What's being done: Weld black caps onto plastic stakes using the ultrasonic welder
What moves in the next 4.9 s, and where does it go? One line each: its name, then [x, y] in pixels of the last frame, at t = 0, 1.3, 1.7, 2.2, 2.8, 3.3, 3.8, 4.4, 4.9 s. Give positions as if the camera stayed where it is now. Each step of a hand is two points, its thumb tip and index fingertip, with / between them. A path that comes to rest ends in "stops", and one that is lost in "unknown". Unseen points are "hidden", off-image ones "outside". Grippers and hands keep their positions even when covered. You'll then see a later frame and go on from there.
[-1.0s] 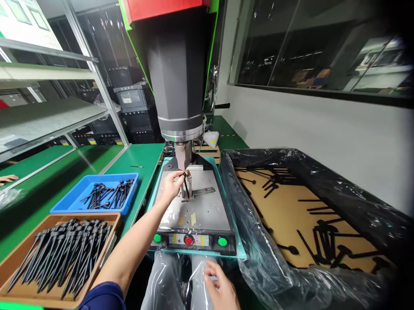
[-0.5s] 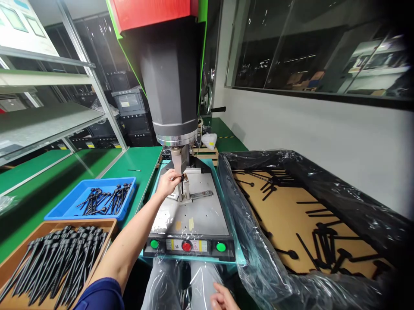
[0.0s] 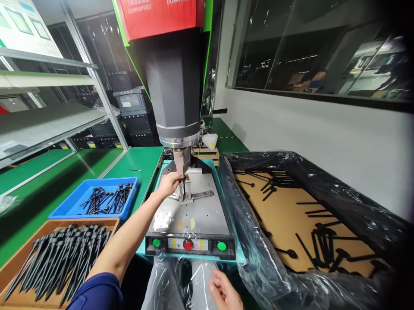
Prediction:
clear plastic film sheet: [184, 278] [184, 247] [181, 207] [184, 185] [189, 195] [191, 199] [190, 202] [184, 203] [184, 203]
left hand: [181, 181]/[187, 177] [154, 202]/[154, 206] [151, 176]/[147, 174] [161, 157]/[158, 155] [170, 157]/[168, 156] [170, 162]/[169, 161] [167, 162]/[164, 163] [138, 222]/[137, 221] [152, 241]/[148, 234]
right hand: [210, 283]/[208, 274] [208, 203]/[212, 206] [203, 174]/[209, 171] unknown

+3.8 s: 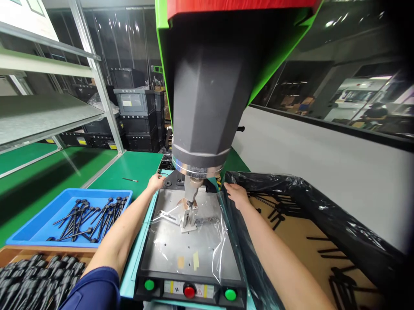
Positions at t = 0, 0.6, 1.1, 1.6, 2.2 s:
left hand: [168, 175]/[164, 177] [128, 256]/[126, 252] [143, 281]/[138, 267] [144, 287]/[138, 267] [147, 236]/[141, 222]
right hand: [225, 181]/[228, 184] [234, 284]/[240, 271] [231, 292]/[239, 273] [230, 293]/[240, 271] [220, 271]/[226, 262]

